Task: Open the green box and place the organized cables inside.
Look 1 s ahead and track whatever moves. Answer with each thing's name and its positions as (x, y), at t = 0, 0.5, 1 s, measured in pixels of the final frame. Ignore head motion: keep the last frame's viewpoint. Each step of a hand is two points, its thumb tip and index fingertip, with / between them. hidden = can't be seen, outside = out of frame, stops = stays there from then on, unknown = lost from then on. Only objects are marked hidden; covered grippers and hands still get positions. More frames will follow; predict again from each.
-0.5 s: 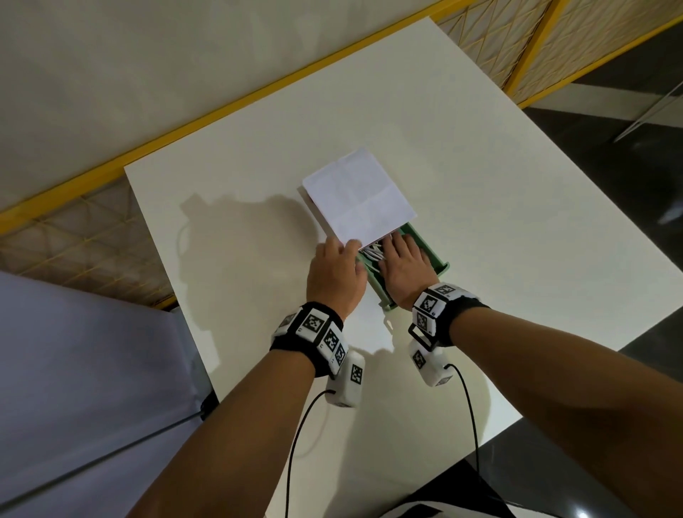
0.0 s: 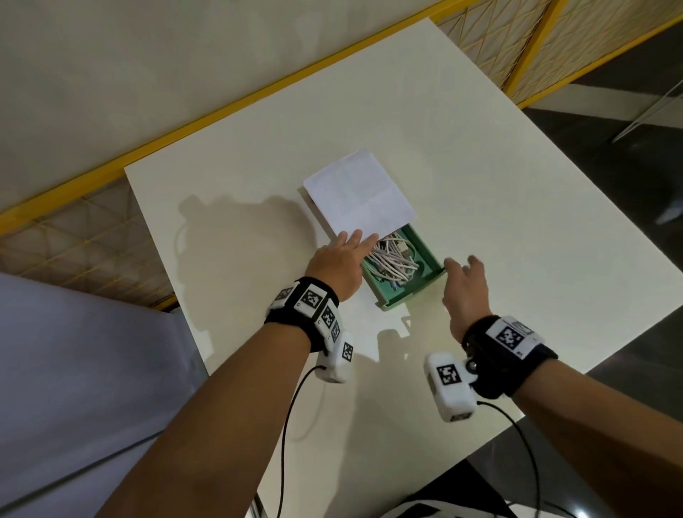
green box drawer: (403, 267) (395, 255) (393, 236)
right hand: (446, 257)/(465, 255) (439, 226)/(416, 247) (419, 203)/(389, 219)

